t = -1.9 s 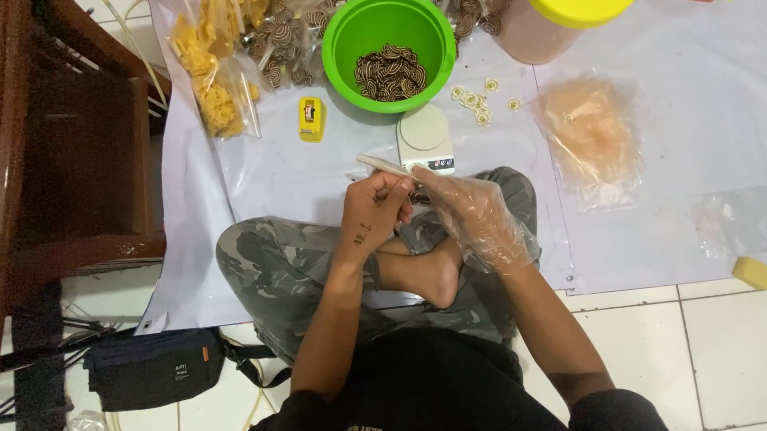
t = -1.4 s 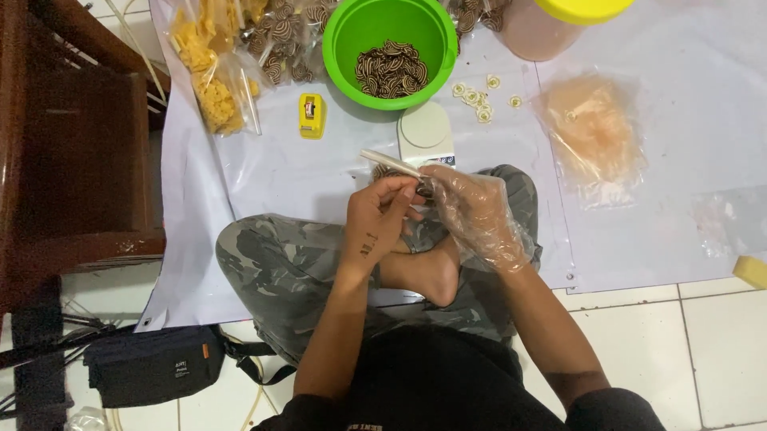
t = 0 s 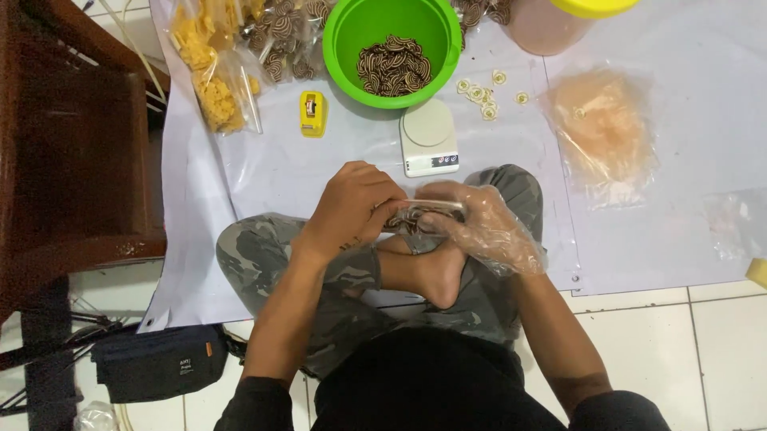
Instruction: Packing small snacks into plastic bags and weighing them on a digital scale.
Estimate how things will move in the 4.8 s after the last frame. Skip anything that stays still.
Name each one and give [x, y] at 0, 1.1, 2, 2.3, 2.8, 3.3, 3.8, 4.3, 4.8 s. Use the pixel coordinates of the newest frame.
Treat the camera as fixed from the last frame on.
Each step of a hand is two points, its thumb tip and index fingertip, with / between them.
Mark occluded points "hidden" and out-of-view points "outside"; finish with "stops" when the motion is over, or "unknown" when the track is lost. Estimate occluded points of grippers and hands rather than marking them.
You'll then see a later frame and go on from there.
clear bag of spiral snacks with folded top: [419, 218] [241, 84] [273, 17] [281, 21] stops
clear plastic snack bag: hidden hidden hidden hidden [612, 134] [488, 165] [436, 215] [421, 209] [410, 203]
left hand: [407, 199]/[404, 205] [225, 67]/[227, 85] [288, 11]/outside [291, 158]/[292, 146] [298, 159]/[303, 148] [464, 201]/[446, 142] [396, 204]/[399, 200] [364, 189]/[367, 185] [364, 182]/[341, 161]
right hand: [427, 222]/[419, 195] [557, 170]/[565, 152] [563, 124]/[579, 118] [570, 125]/[598, 121] [670, 100]/[662, 91] [581, 89]/[538, 80] [474, 171]/[462, 160] [469, 181]/[473, 177] [446, 180]/[457, 202]

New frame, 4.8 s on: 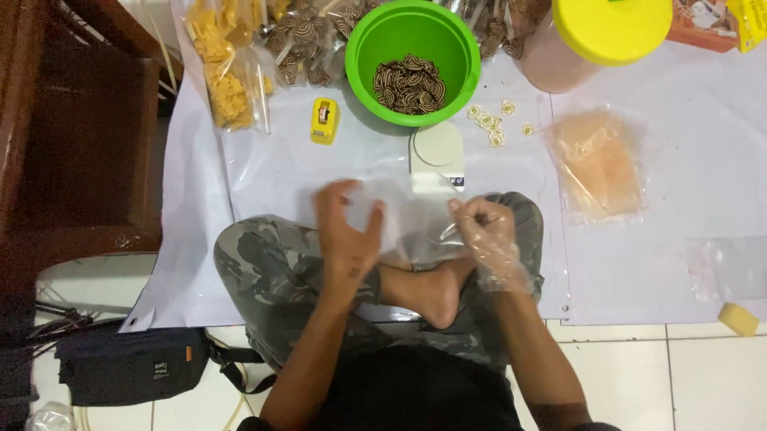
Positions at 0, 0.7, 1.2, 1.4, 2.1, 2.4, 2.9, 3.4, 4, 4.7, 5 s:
clear plastic snack bag: [417, 225] [405, 216] [357, 182] [349, 182] [332, 189] [349, 202] [350, 201] [350, 205] [344, 198] [321, 122] [377, 38]
brown spiral snack pieces: hidden hidden hidden hidden hidden hidden hidden hidden hidden [417, 63] outside
left hand: [378, 202]/[357, 179] [411, 235]/[404, 233] [341, 194]/[341, 193] [360, 190]/[339, 187] [320, 195]/[320, 184] [337, 212]/[341, 197] [341, 221]/[344, 211] [340, 227]/[341, 217] [334, 217]/[336, 206] [316, 132]/[315, 108] [364, 23]/[370, 6]
right hand: [453, 207]/[462, 229] [392, 219]/[414, 231] [374, 184]/[388, 201] [350, 186]/[356, 204] [379, 100]/[390, 139] [418, 116]/[426, 102] [413, 105]/[406, 94] [427, 105]/[410, 95] [406, 112]/[412, 107] [418, 70]/[415, 74] outside

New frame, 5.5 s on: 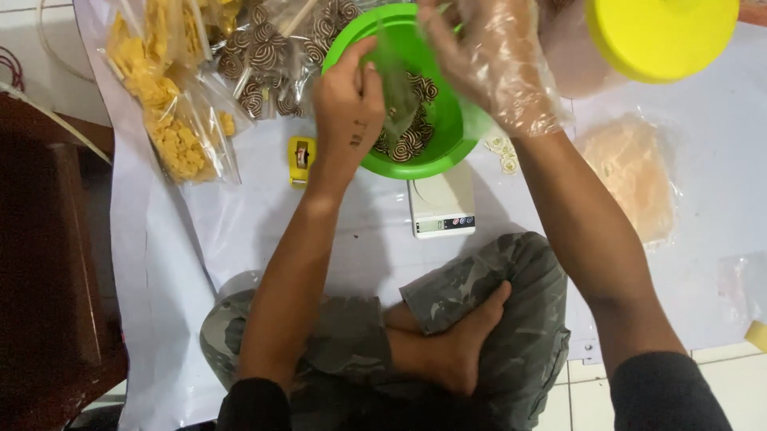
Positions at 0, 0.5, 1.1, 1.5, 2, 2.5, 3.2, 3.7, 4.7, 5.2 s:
clear plastic snack bag: [395, 86] [355, 90] [356, 95] [396, 101] [384, 90] [367, 80] [385, 90] [359, 86] [366, 94] [362, 86]
brown spiral snack pieces: hidden hidden [432, 82] [437, 36] hidden hidden hidden hidden hidden hidden
left hand: [370, 68]/[374, 41] [332, 81]/[336, 49] [334, 86]/[338, 54] [382, 83]/[377, 53] [364, 73]/[357, 29] [338, 68]/[328, 14] [358, 77]/[347, 33] [326, 80]/[314, 31] [338, 90]/[324, 45] [327, 81]/[313, 31]
right hand: outside [398, 102]/[391, 69] [434, 90]/[420, 70] [439, 29]/[448, 27] [419, 5]/[420, 14] [452, 108]/[450, 114] [417, 51]/[409, 38] [417, 121]/[406, 100] [431, 76]/[426, 77] [388, 31]/[376, 22]

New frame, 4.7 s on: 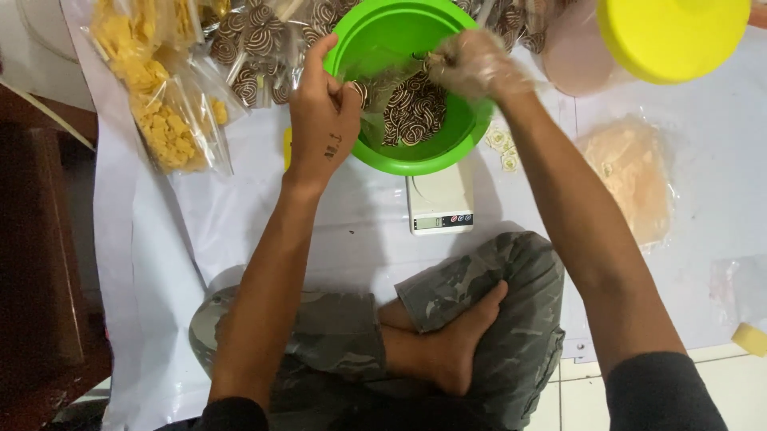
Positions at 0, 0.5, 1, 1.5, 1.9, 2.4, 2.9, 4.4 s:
clear plastic snack bag: [374, 91] [371, 84] [371, 86] [380, 95] [383, 92] [392, 97] [477, 153] [477, 181]
left hand: [346, 87]/[334, 39] [336, 77]/[324, 24] [327, 73]/[314, 16] [341, 82]/[330, 28] [347, 89]/[336, 44] [367, 84]/[378, 67] [393, 185]/[384, 146] [393, 274]/[393, 256]
right hand: [442, 75]/[437, 76] [402, 27]/[391, 17] [406, 131]/[404, 122] [429, 98]/[429, 93] [439, 61]/[437, 48] [397, 83]/[397, 39] [555, 108]/[523, 108] [511, 214]/[509, 186]

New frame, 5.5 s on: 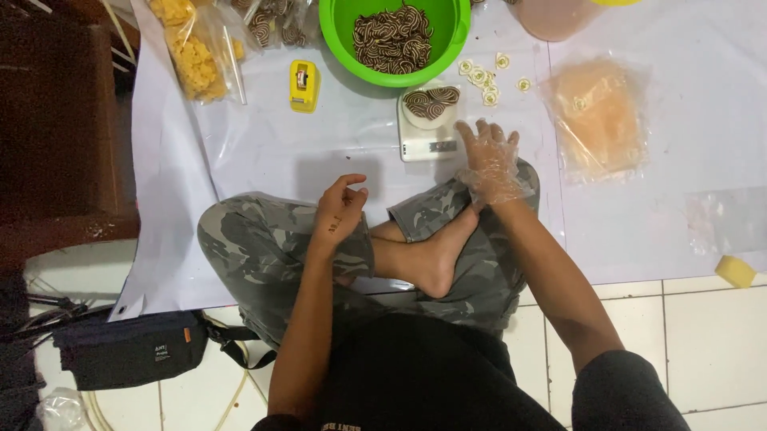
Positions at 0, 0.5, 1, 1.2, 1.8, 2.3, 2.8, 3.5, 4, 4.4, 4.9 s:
clear plastic snack bag: [430, 105] [429, 147] [336, 172] [280, 144] [293, 146] [300, 159] [298, 152] [298, 154] [299, 155] [294, 149] [290, 142]
left hand: [361, 191]/[362, 181] [362, 173]/[356, 169] [320, 146]/[334, 150] [258, 118]/[278, 124] [268, 128]/[281, 128] [269, 136]/[288, 133] [268, 133]/[284, 129] [269, 133]/[285, 131] [269, 130]/[287, 133] [267, 130]/[284, 129] [265, 124]/[280, 123]
right hand: [462, 176]/[460, 124] [442, 143]/[438, 141] [373, 61]/[363, 57] [373, 42]/[368, 29] [392, 29]/[394, 41] [350, 54]/[350, 62] [376, 39]/[377, 29] [411, 47]/[403, 48] [400, 44]/[399, 66] [387, 41]/[379, 31] [381, 31]/[389, 23]

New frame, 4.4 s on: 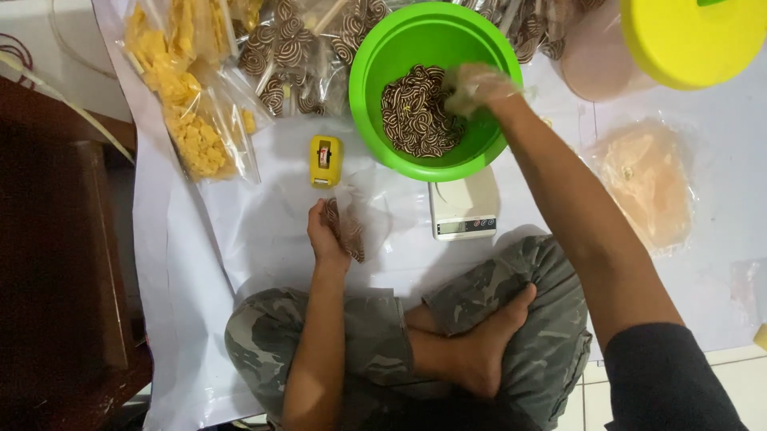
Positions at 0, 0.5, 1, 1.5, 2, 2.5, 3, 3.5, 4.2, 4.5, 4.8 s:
clear plastic snack bag: [349, 224] [348, 222] [361, 202] [427, 239] [456, 246] [489, 248] [476, 181] [475, 188] [482, 185] stops
brown spiral snack pieces: hidden hidden [463, 156] [464, 289] hidden hidden hidden hidden hidden hidden hidden
left hand: [319, 203]/[335, 199] [318, 201]/[335, 199] [331, 201]/[347, 190] [399, 236]/[417, 232] [428, 250]/[447, 241] [454, 236]/[458, 237] [457, 162]/[419, 148] [448, 195]/[427, 189] [414, 211]/[398, 200] [407, 216]/[394, 205] [403, 222]/[388, 212]
right hand: [460, 107]/[445, 89] [443, 83]/[452, 73] [459, 157]/[460, 155] [459, 295]/[461, 278] [521, 332]/[525, 304] [575, 283]/[560, 258] [535, 228]/[530, 213] [522, 229]/[518, 219] [529, 257]/[541, 229] [526, 261]/[540, 233] [518, 263]/[537, 231]

